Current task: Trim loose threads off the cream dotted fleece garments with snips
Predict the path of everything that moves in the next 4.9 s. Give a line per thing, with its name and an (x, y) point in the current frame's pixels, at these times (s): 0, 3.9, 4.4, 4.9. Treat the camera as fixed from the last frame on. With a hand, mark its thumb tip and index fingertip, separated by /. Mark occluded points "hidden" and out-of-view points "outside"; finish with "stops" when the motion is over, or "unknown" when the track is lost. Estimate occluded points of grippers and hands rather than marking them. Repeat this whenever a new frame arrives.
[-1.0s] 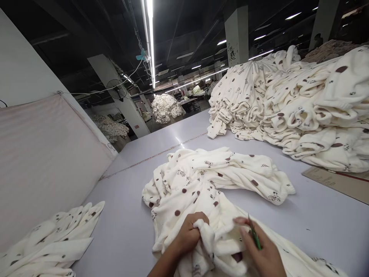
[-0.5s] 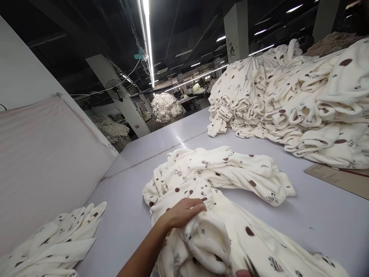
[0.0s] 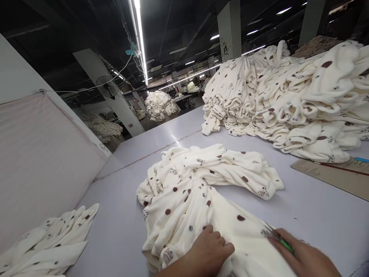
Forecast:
green-handled thread snips: hidden (191, 241) (195, 265) (199, 265)
cream dotted fleece garment: (208, 215) (182, 223) (182, 227) (190, 222)
left hand: (224, 255)/(226, 251) outside unknown

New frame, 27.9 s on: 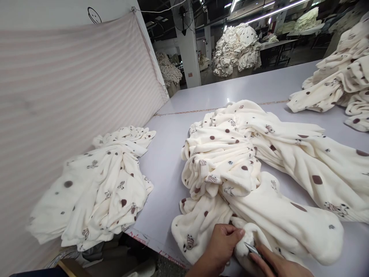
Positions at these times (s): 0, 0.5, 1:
left hand: (245, 231)/(246, 242) (231, 250)/(231, 249) outside

